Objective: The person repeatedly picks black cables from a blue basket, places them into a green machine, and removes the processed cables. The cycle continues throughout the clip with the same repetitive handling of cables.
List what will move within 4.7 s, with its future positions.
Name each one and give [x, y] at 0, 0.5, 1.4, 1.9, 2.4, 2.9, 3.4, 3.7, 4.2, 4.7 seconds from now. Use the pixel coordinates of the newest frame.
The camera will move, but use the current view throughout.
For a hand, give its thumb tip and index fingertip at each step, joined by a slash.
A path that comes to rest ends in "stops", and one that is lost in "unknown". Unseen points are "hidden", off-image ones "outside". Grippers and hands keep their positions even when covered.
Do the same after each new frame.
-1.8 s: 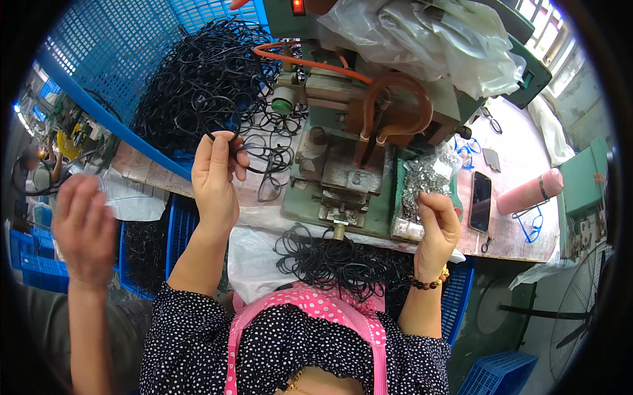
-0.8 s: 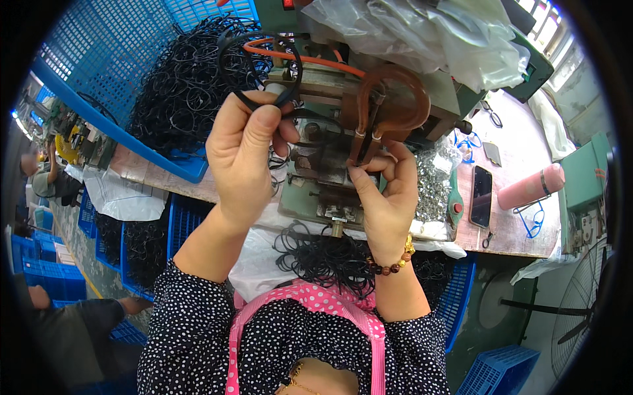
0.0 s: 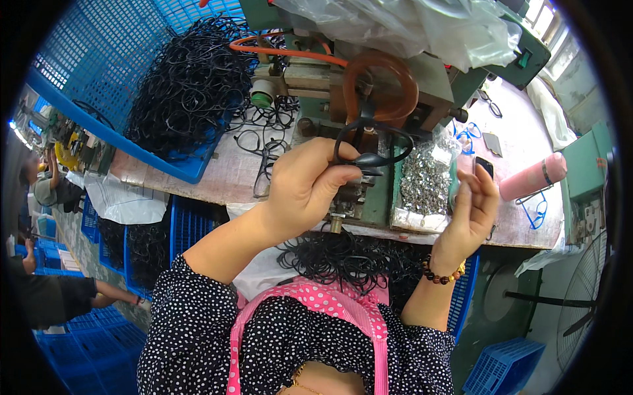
black eyeglass frame: [371, 156] [384, 155] [388, 159] [388, 159] [388, 159] hidden hidden hidden hidden hidden
black eyeglass frame: [262, 144] [262, 144] [253, 147] [222, 139] [300, 164] [265, 105] [267, 105] [274, 105] [278, 104] [373, 154]
black eyeglass frame: [266, 173] [266, 173] [261, 167] [204, 186] [239, 241] [223, 193] [226, 186] [226, 188] [229, 188] [298, 224]
left hand: [352, 172]/[350, 159] [363, 178]/[356, 161] [238, 151]/[240, 146] [207, 141]/[206, 128] [274, 173]/[297, 157] [239, 116]/[264, 106] [247, 112]/[269, 104] [250, 109]/[271, 102] [259, 112]/[277, 105] [346, 161]/[346, 153]
right hand: [463, 186]/[476, 170] [423, 198]/[426, 196] [430, 191]/[431, 183] [428, 195]/[429, 184] [425, 189]/[426, 174] [383, 174]/[384, 165] [354, 170]/[375, 140] [354, 169]/[377, 136] [352, 164]/[370, 135] [429, 179]/[439, 156]

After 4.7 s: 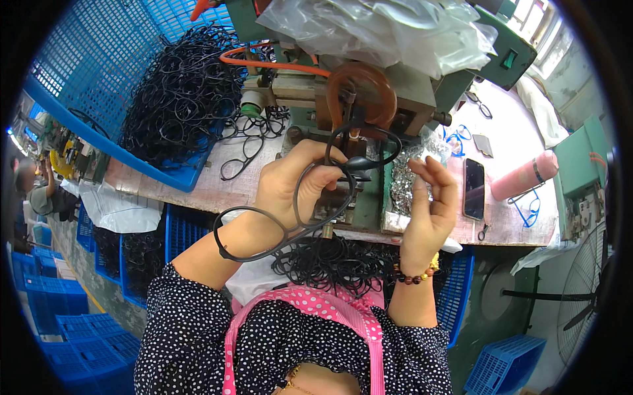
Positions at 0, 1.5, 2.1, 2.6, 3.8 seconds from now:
black eyeglass frame: [361, 160] [357, 167] [356, 160] [320, 237] [342, 196]
black eyeglass frame: [290, 230] [301, 235] [302, 191] [272, 294] [320, 160]
left hand: [335, 168]/[335, 160] [264, 248]/[260, 250] [275, 226]/[299, 210] [246, 292]/[291, 288] [290, 159]/[300, 159]
right hand: [418, 182]/[427, 160] [424, 192]/[425, 186] [427, 198]/[426, 194] [427, 201]/[430, 197] [385, 178]/[392, 157]

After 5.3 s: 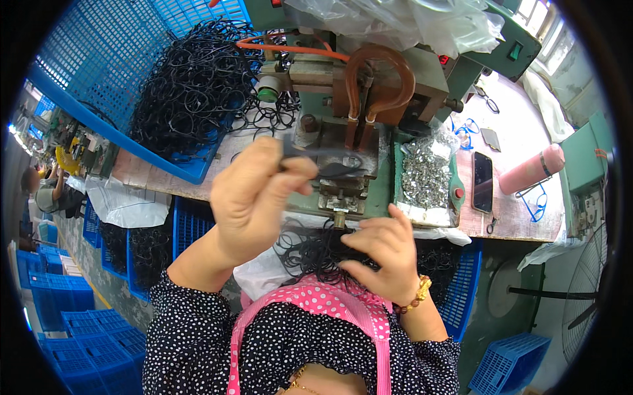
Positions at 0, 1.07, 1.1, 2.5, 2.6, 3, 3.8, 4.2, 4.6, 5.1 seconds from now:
black eyeglass frame: [318, 163] [382, 151] [382, 151] [365, 100] [365, 100] [365, 100] hidden hidden hidden hidden
black eyeglass frame: [252, 150] [252, 150] [252, 150] [252, 150] [252, 150] [252, 150] [252, 150] [254, 158] [263, 171] [261, 165]
white plastic sheet: [259, 274] [259, 274] [259, 274] [256, 257] [256, 257] [258, 301] [233, 265] stops
pile of black eyeglass frames: [324, 255] [324, 255] [324, 255] [324, 255] [324, 255] [354, 317] [339, 250] stops
left hand: [294, 167]/[301, 168] [359, 152]/[350, 144] [359, 152]/[350, 143] [264, 294]/[263, 280] [266, 289]/[266, 280] [287, 330]/[291, 325] [267, 243]/[269, 238] [261, 172]/[256, 164] [267, 178]/[256, 172] [260, 179]/[258, 173]
right hand: [349, 257]/[351, 240] [457, 188]/[460, 179] [454, 190]/[457, 181] [423, 164]/[426, 162] [423, 162]/[427, 159] [423, 153]/[426, 151] [425, 173]/[423, 170] [426, 176]/[424, 165] [430, 179]/[427, 168] [431, 179]/[430, 169]

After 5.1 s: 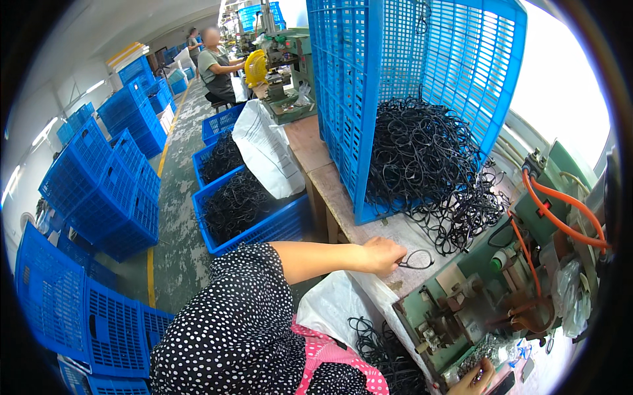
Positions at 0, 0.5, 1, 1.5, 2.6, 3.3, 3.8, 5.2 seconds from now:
black eyeglass frame: [407, 261] [401, 264] [397, 264] [412, 255] [474, 323] [457, 360] [463, 288] [463, 305]
left hand: [393, 265]/[395, 260] [401, 260]/[396, 266] [397, 260]/[391, 267] [412, 245]/[414, 245] [452, 334]/[461, 333] [437, 370]/[445, 366] [459, 297]/[467, 292] [466, 320]/[471, 315]
right hand: [479, 366]/[484, 360] [481, 365]/[486, 360] [482, 368]/[487, 362] [476, 366]/[485, 362] [479, 334]/[501, 323] [476, 362]/[489, 355] [471, 371]/[483, 365] outside/[449, 394]

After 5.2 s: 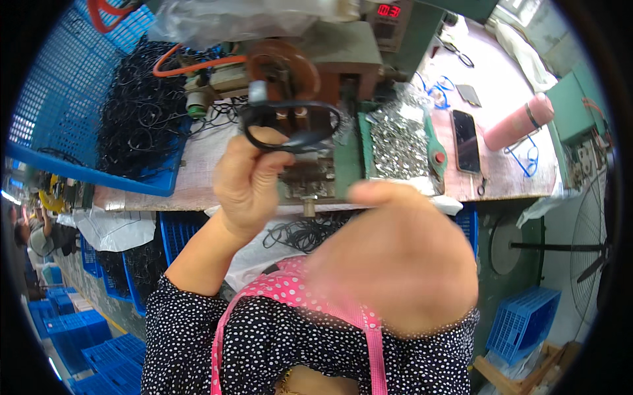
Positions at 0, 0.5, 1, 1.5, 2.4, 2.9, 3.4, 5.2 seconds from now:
black eyeglass frame: [295, 133] [328, 125] [353, 117] [379, 109] hidden hidden hidden hidden
black eyeglass frame: hidden hidden hidden hidden [195, 155] [182, 111] [195, 95] [307, 139]
left hand: [284, 153]/[282, 144] [295, 152]/[291, 141] [215, 129]/[211, 114] [195, 123]/[196, 117] [183, 161]/[195, 156] [170, 134]/[183, 112] [178, 113]/[192, 94] [287, 161]/[285, 148]
right hand: [364, 266]/[341, 269] [399, 185]/[401, 165] [396, 154]/[405, 145] [404, 145]/[409, 138] [415, 154]/[415, 149] [337, 142]/[343, 122] [307, 143]/[325, 106] unknown

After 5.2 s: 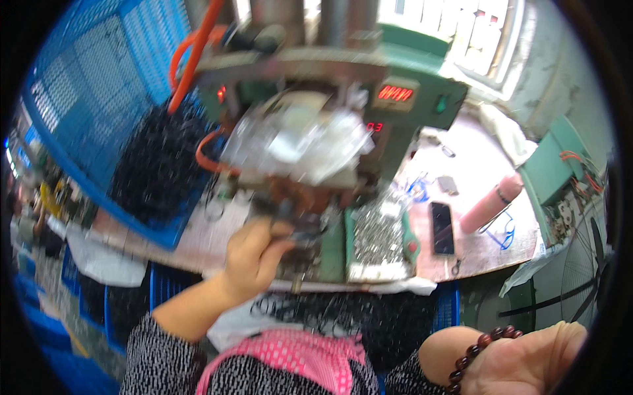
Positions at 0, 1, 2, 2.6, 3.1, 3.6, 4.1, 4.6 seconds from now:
black eyeglass frame: [302, 229] [314, 223] hidden hidden hidden hidden hidden hidden
black eyeglass frame: hidden hidden [205, 203] [222, 186] [316, 223] [334, 228] [345, 228] [345, 228]
black eyeglass frame: hidden hidden hidden hidden [227, 193] [227, 193] [227, 193] [232, 237]
left hand: [285, 244]/[284, 234] [261, 264]/[261, 241] [198, 197]/[203, 199] [201, 192]/[215, 184] [296, 238]/[289, 229] [306, 243]/[292, 233] [233, 198]/[226, 185] [234, 231]/[238, 220]

